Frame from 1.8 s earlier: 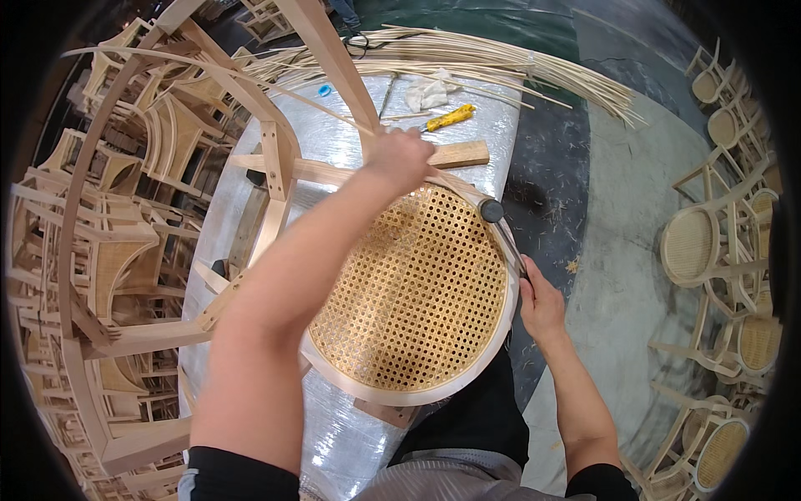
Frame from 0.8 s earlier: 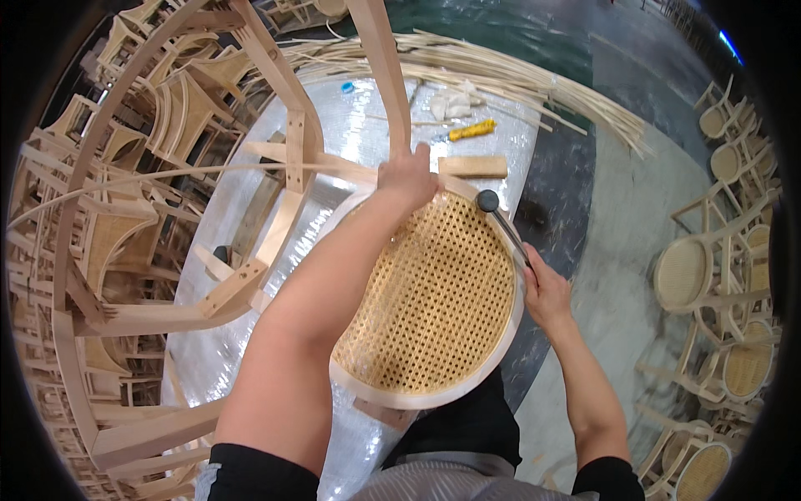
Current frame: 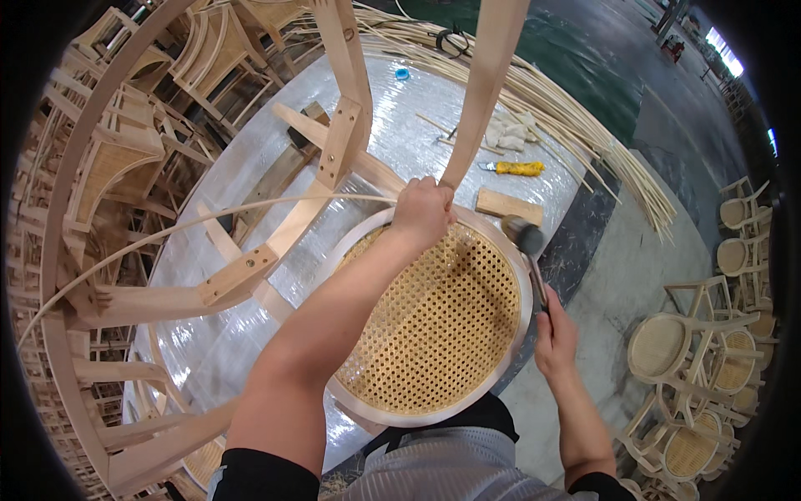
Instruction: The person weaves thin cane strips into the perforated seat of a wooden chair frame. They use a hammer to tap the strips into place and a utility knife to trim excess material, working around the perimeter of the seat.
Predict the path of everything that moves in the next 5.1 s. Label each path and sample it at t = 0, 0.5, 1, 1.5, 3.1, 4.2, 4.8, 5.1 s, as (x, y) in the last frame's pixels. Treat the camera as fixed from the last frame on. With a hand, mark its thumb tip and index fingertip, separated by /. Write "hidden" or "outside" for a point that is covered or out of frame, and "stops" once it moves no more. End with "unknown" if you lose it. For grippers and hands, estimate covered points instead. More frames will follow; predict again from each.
rubber-headed hammer: (536, 272) (522, 271) (512, 244) (497, 252) (444, 234) (416, 238) (412, 241) (408, 239)
long thin cane strip: (232, 210) (219, 217) (208, 229) (188, 230) (167, 301) (230, 393) (216, 410) (286, 402)
left hand: (453, 216)/(442, 211) (420, 207)/(417, 206) (421, 209)/(413, 208) (382, 207)/(379, 204) (341, 259)/(349, 244) (345, 258)/(344, 254) (344, 261)/(341, 262) (342, 260)/(338, 262)
right hand: (540, 311)/(544, 285) (534, 309)/(536, 285) (527, 283)/(529, 254) (516, 285)/(514, 260) (477, 270)/(468, 241) (449, 271)/(438, 244) (449, 268)/(437, 245) (448, 260)/(435, 239)

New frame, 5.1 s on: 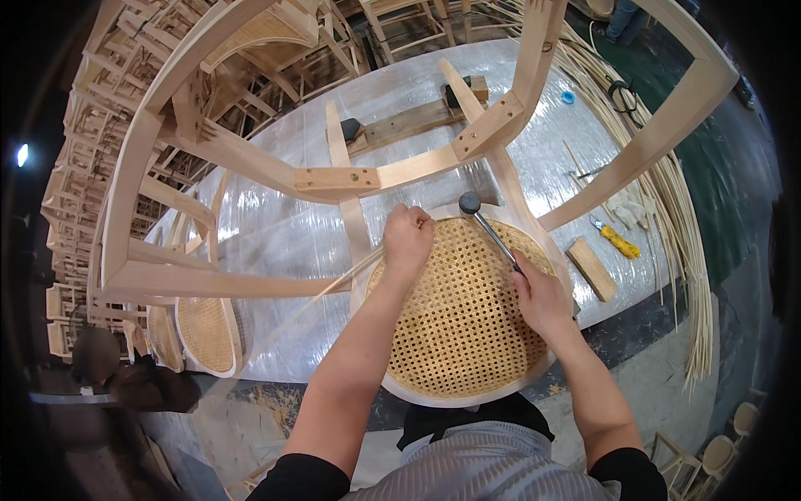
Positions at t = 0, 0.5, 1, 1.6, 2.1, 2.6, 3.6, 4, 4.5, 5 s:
rubber-headed hammer: (496, 237) (496, 237) (496, 237) (504, 244) (622, 245) (562, 206) (572, 216) stops
yellow utility knife: (617, 240) (617, 240) (617, 240) (617, 240) (617, 240) (617, 240) (568, 288) (474, 259) (456, 246) (454, 245)
long thin cane strip: (307, 306) (298, 326) (293, 330) (292, 330) (284, 337) (294, 334) (282, 342) (282, 344) (287, 339) (286, 338)
right hand: (516, 275)/(516, 251) (518, 274)/(518, 251) (518, 273)/(517, 250) (525, 282)/(524, 258) (617, 281)/(625, 260) (581, 235)/(580, 217) (567, 307)/(572, 283) (478, 282)/(484, 254) (459, 267)/(466, 240) (457, 266)/(464, 240)

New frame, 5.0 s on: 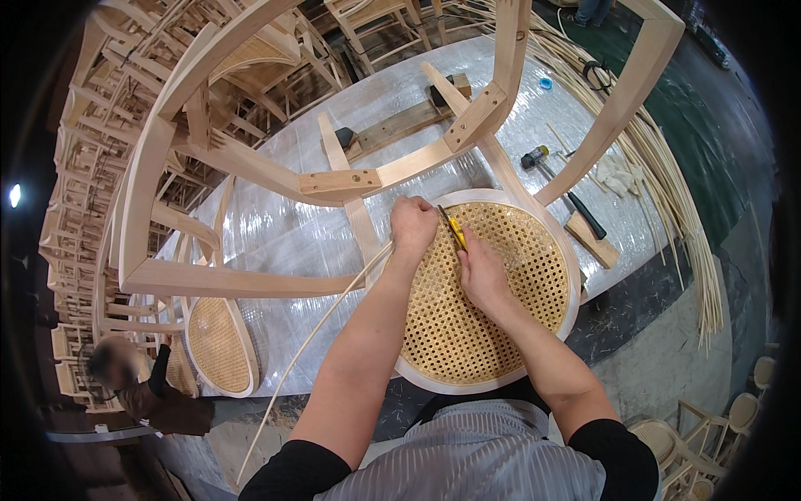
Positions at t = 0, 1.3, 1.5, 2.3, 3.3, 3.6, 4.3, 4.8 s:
long thin cane strip: (303, 344) (305, 344) (313, 329) (302, 348) stops

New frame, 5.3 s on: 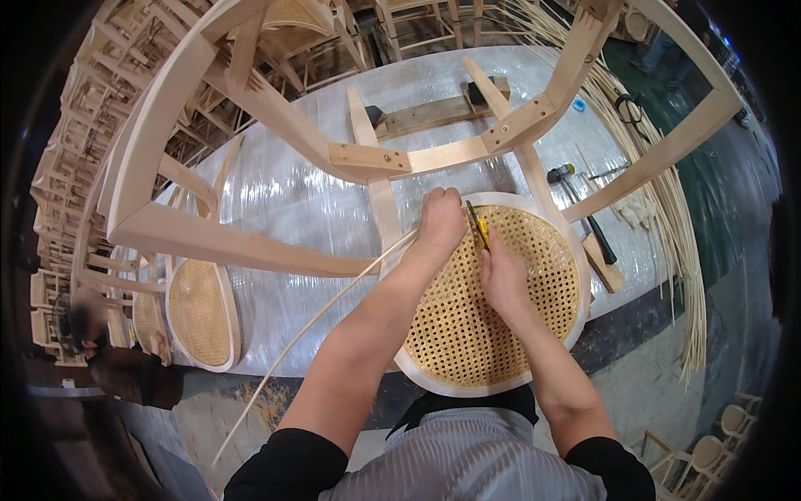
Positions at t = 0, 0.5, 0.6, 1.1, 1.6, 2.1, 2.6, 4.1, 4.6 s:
yellow utility knife: (481, 229) (485, 233) (475, 226) (648, 257) (637, 237) stops
small wooden block: (602, 263) (602, 263) (602, 263) (602, 263) (595, 258) (606, 278) (458, 147) (428, 171) (433, 169)
long thin cane strip: (305, 329) (295, 326) (288, 332) (297, 324) (293, 330) (268, 331) (276, 333) (246, 320) (237, 309)
left hand: (458, 207)/(455, 204) (456, 207)/(452, 207) (456, 206)/(452, 205) (450, 209)/(446, 204) (442, 214)/(438, 216) (444, 215)/(440, 215) (452, 215)/(443, 209) (444, 218)/(447, 207) (444, 215)/(449, 209)
right hand: (487, 253)/(491, 227) (484, 258)/(489, 232) (483, 253)/(488, 229) (635, 268)/(645, 252) (598, 284)/(613, 258) (596, 315)/(605, 288) (444, 168)/(465, 154) (429, 186)/(433, 175) (433, 185)/(441, 177)

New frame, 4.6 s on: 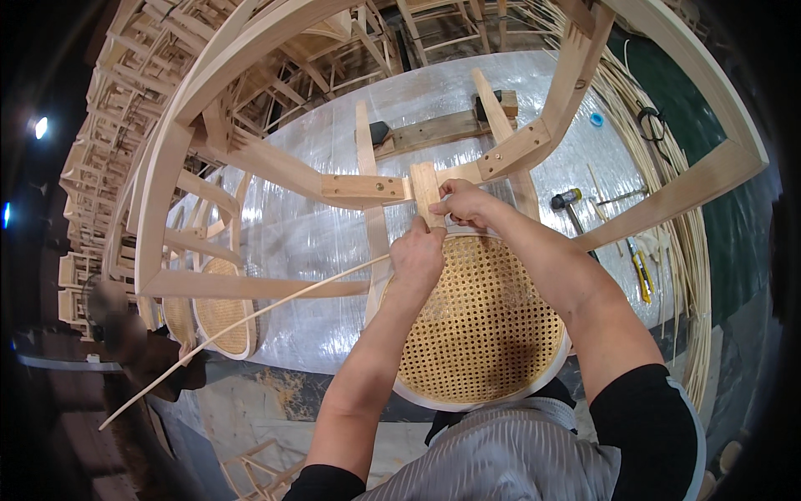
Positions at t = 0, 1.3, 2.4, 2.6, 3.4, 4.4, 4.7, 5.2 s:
yellow utility knife: (641, 273) (641, 273) (654, 279) (599, 316) (479, 260) stops
small wooden block: (428, 194) (435, 208) (430, 212) stops
long thin cane strip: (244, 318) (299, 337) (302, 337) (299, 345) (308, 342) stops
left hand: (434, 242)/(440, 236) (437, 239)/(433, 238) (440, 237)/(435, 235) (436, 237)/(430, 236) (454, 232)/(446, 234) stops
right hand: (427, 210)/(437, 201) (438, 220)/(446, 208) (648, 291)/(652, 290) (588, 324)/(598, 307) (475, 280)/(486, 268) (472, 282)/(484, 276) stops

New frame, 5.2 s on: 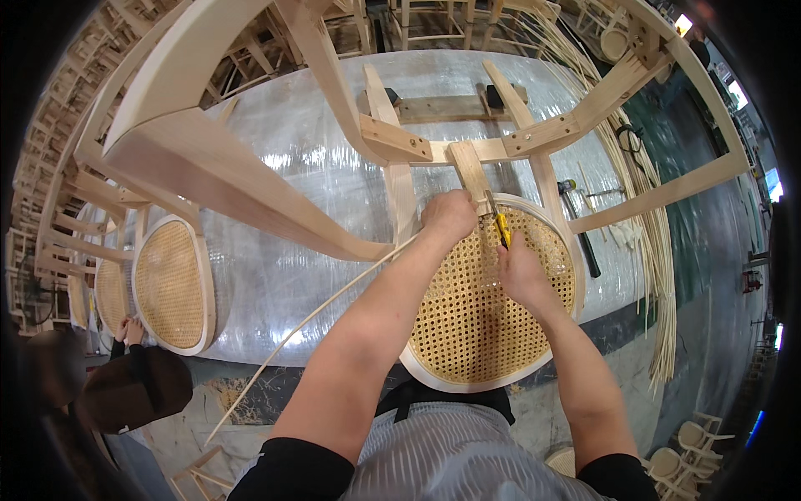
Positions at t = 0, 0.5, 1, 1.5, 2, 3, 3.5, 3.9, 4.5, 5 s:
long thin cane strip: (300, 326) (301, 326) (293, 332) (294, 321) (290, 338) (297, 325) (297, 326) (314, 327) stops
left hand: (473, 204)/(468, 205) (474, 206)/(471, 209) (472, 213)/(471, 212) (479, 220)/(480, 218) (483, 227)/(482, 224) (463, 221)/(470, 215) (474, 209)/(473, 206) stops
right hand: (497, 249)/(510, 246) (501, 249)/(512, 244) (497, 255)/(509, 250) (497, 256)/(509, 254) (508, 248)/(509, 229) (497, 254)/(511, 247) (502, 243)/(516, 239) stops

